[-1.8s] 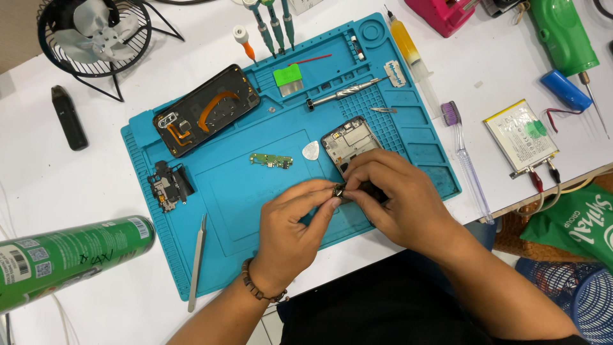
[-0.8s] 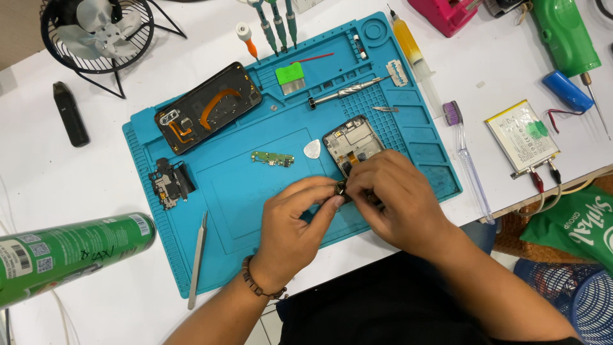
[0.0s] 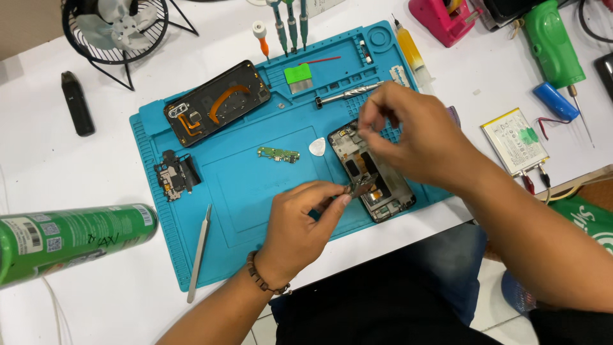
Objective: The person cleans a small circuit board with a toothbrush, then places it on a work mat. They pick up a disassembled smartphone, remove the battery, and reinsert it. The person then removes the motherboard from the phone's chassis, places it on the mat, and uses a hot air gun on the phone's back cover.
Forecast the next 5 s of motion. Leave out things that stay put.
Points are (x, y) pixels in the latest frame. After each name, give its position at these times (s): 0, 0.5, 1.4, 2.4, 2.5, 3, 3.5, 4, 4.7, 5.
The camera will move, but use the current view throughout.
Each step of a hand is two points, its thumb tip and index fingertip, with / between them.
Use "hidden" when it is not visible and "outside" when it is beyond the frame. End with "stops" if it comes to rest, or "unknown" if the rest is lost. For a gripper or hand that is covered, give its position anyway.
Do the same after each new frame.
phone motherboard with copper shield: (360, 189) (350, 189) (353, 180) (351, 177) (350, 177) (350, 176) (352, 173) (370, 184) (351, 172) (353, 172)
left hand: (345, 195)/(347, 189) (338, 193)/(342, 191) (329, 189)/(339, 176) (330, 184)/(330, 184) (330, 184)/(329, 185) (328, 185)/(328, 185) (319, 180)/(322, 180) (281, 135)/(284, 131) (345, 184)/(350, 170) (351, 193)/(350, 173)
right hand: (366, 132)/(368, 124) (287, 116)/(279, 117) (356, 196)/(366, 175) (353, 190)/(365, 184) (353, 190)/(365, 186) (354, 189)/(364, 184) (354, 186)/(361, 177) (367, 202)/(385, 181) (359, 187)/(363, 176) (357, 177)/(363, 172)

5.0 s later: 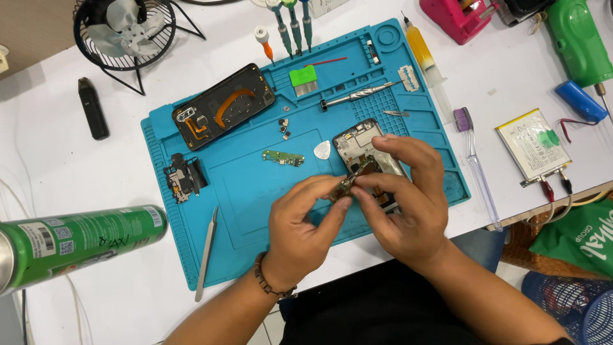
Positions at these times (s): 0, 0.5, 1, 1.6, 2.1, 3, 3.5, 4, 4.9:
phone motherboard with copper shield: (351, 179) (352, 178) (345, 178) (345, 179) (339, 178) (342, 189) (357, 199) (358, 200) (360, 208)
left hand: (349, 199)/(349, 180) (350, 201)/(346, 180) (346, 199)/(340, 182) (345, 198)/(342, 177) (337, 195)/(337, 175) (331, 196)/(336, 187) (331, 201)/(348, 194) (342, 204)/(353, 180) (351, 206)/(358, 200)
right hand: (356, 184)/(361, 180) (354, 182)/(356, 179) (347, 184)/(347, 180) (350, 180)/(355, 185) (348, 179)/(353, 184) (301, 123)/(298, 123) (386, 197)/(374, 172) (376, 209)/(381, 186) (375, 213)/(383, 205)

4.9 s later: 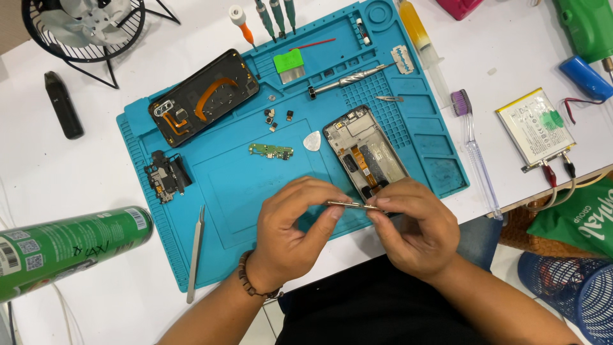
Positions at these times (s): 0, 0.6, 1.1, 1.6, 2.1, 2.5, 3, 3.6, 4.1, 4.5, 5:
phone motherboard with copper shield: (351, 205) (358, 210) (358, 212) (358, 212) (351, 206) (320, 179) (306, 166) (297, 158) (271, 188) (249, 177) (251, 174)
phone chassis with black screen: (365, 158) (365, 158) (365, 158) (365, 158) (365, 158) (365, 158) (365, 158) (377, 167) (380, 165) (369, 174) (351, 194)
left hand: (341, 204)/(348, 198) (339, 211)/(352, 196) (347, 213)/(354, 199) (355, 226)/(347, 185) (346, 212)/(347, 192) (308, 185)/(317, 161) (294, 174)/(295, 151) (287, 169)/(289, 147) (253, 188)/(268, 172) (261, 163)/(258, 144) (305, 187)/(316, 163)
right hand: (368, 209)/(376, 201) (383, 208)/(389, 217) (383, 215)/(386, 221) (386, 216)/(387, 223) (380, 212)/(376, 223) (406, 197)/(447, 193) (365, 216)/(416, 150) (374, 203)/(416, 138) (386, 211)/(410, 181) (392, 220)/(400, 206) (399, 193)/(388, 163)

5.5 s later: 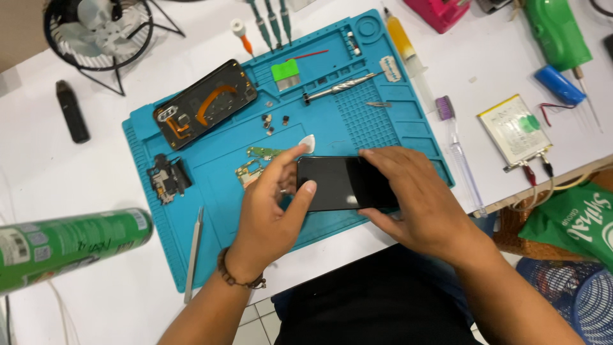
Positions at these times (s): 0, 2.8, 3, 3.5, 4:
phone chassis with black screen: (347, 183) (391, 186) (387, 184) (393, 189) (394, 186)
black hot air gun: hidden outside outside (542, 186) (515, 171)
left hand: (314, 185)/(306, 147) (351, 212)/(322, 139) (315, 190)/(319, 144) (306, 188)/(349, 176) (307, 197)/(351, 179)
right hand: (359, 211)/(365, 154) outside outside outside outside

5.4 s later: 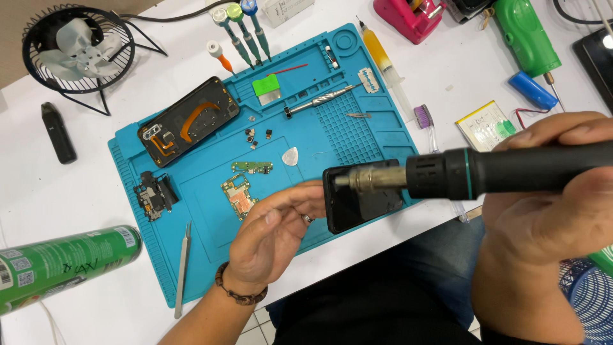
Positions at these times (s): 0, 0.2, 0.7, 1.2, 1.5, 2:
black hot air gun: (474, 173) (475, 186) (470, 204) (470, 210) (472, 214) (474, 216)
right hand: outside/(566, 141) (609, 181)/(566, 141) (602, 203)/(561, 162) (601, 217)/(560, 171) (600, 216)/(561, 173) (597, 217)/(562, 177)

